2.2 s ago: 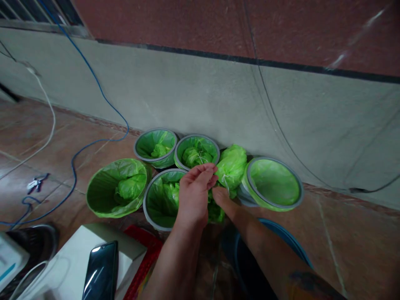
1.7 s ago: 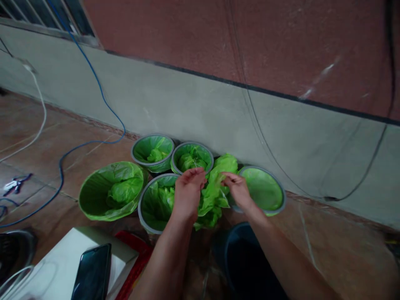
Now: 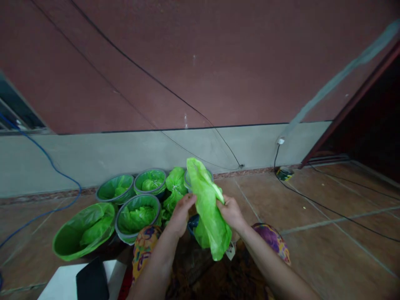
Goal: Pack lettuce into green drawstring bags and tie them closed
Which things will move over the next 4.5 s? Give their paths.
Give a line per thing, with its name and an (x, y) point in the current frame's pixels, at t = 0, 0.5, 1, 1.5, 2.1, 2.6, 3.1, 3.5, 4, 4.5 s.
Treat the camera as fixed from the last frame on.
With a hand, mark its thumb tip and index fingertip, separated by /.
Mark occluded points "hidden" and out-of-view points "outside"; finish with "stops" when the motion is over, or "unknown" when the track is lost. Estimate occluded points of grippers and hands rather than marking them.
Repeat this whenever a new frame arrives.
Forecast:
green plastic drawstring bag: (209, 208) (202, 197) (203, 197) (214, 186) (206, 190) (214, 215) (221, 220) (210, 215) (198, 214) (202, 190)
left hand: (195, 194)/(201, 194) (166, 206)/(168, 203) (161, 200)/(162, 201) (191, 202)/(194, 197) (203, 203)/(208, 195) (201, 213)/(202, 204) (214, 215)/(212, 207) (178, 199)/(181, 193) (149, 204)/(152, 196) (132, 181)/(134, 167)
right hand: (212, 201)/(210, 203) (254, 200)/(247, 191) (252, 205)/(251, 198) (223, 207)/(227, 188) (221, 201)/(211, 193) (220, 196)/(219, 197) (222, 188)/(221, 191) (228, 196)/(222, 193) (240, 202)/(236, 199) (269, 171)/(263, 162)

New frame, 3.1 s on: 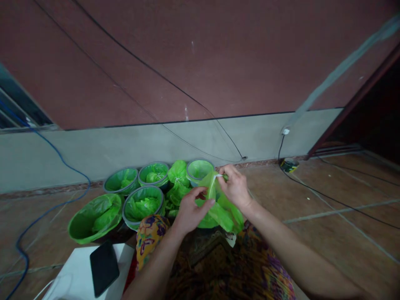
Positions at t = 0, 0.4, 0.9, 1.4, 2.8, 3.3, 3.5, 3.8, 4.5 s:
green plastic drawstring bag: (219, 204) (209, 201) (198, 202) (200, 177) (204, 215) (175, 219) (170, 223) (172, 225) (194, 202)
left hand: (212, 200)/(211, 193) (178, 187)/(181, 181) (151, 192)/(154, 185) (134, 169)/(135, 156) unknown
right hand: (220, 175)/(219, 177) (227, 183)/(221, 180) (239, 191)/(235, 187) (268, 158)/(261, 149) (191, 250)/(188, 235) (213, 196)/(206, 200) (204, 195)/(196, 200) (209, 195)/(206, 189) (238, 180)/(234, 168)

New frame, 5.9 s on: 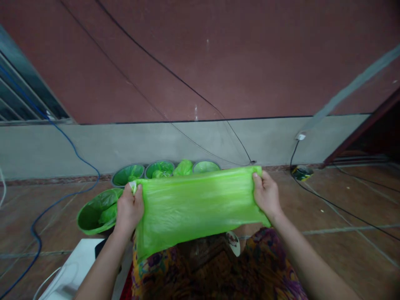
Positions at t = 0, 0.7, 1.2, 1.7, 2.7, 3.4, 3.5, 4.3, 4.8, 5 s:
green plastic drawstring bag: (199, 207) (171, 246) (178, 245) (174, 242) (176, 230) (196, 202) (205, 202) (214, 205) (213, 204) (211, 208)
left hand: (141, 187)/(141, 190) (131, 240)/(136, 236) (138, 261)/(143, 255) (123, 253)/(125, 249) (129, 241)/(127, 239) (181, 200)/(179, 201) (193, 201)/(192, 203) (209, 209)/(211, 206) (209, 198)/(210, 203) (201, 196)/(203, 200)
right hand: (255, 174)/(253, 182) (212, 210)/(212, 219) (215, 207)/(216, 215) (213, 230)/(210, 228) (223, 217)/(224, 216) (223, 219)/(216, 215) (222, 220)/(215, 216) (220, 199)/(219, 201) (219, 204)/(218, 205) (226, 219)/(227, 219)

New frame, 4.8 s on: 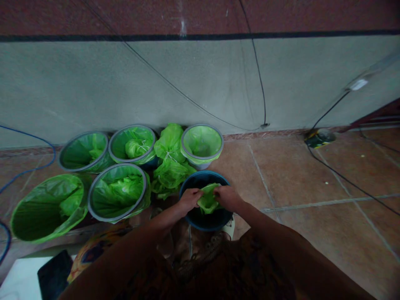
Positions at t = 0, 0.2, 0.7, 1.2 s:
left hand: (204, 191)/(205, 197) (192, 186)/(195, 191) (198, 190)/(200, 189) (173, 190)/(175, 190)
right hand: (218, 198)/(215, 197) (227, 224)/(228, 221) (215, 193)/(215, 194) (238, 196)/(239, 201)

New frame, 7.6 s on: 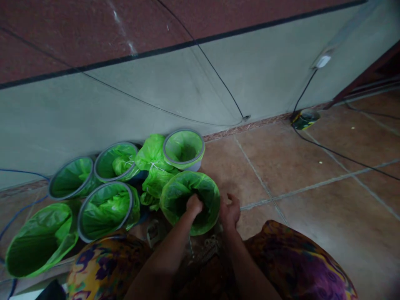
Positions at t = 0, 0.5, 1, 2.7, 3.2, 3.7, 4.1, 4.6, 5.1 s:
green plastic drawstring bag: (189, 203) (187, 201) (195, 194) (196, 197) (191, 200) (191, 201) (191, 202) (190, 195) (191, 194)
blue plastic bin: (190, 205) (188, 203) (195, 197) (196, 198) (191, 202) (191, 202) (191, 203) (190, 197) (191, 196)
right hand: (223, 196)/(227, 194) (215, 185)/(212, 183) (217, 199)/(218, 196) (203, 171)/(205, 173) (205, 176)/(206, 175) unknown

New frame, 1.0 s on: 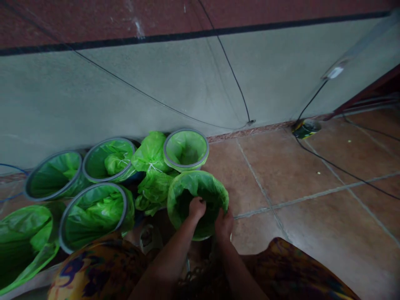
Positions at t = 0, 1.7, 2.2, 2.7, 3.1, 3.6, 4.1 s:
green plastic drawstring bag: (198, 203) (199, 206) (194, 211) (194, 211) (194, 213) (192, 204) (195, 205)
blue plastic bin: (198, 206) (199, 208) (194, 212) (194, 213) (194, 214) (193, 206) (195, 206)
right hand: (221, 209)/(221, 205) (206, 177)/(208, 179) (209, 183)/(209, 182) unknown

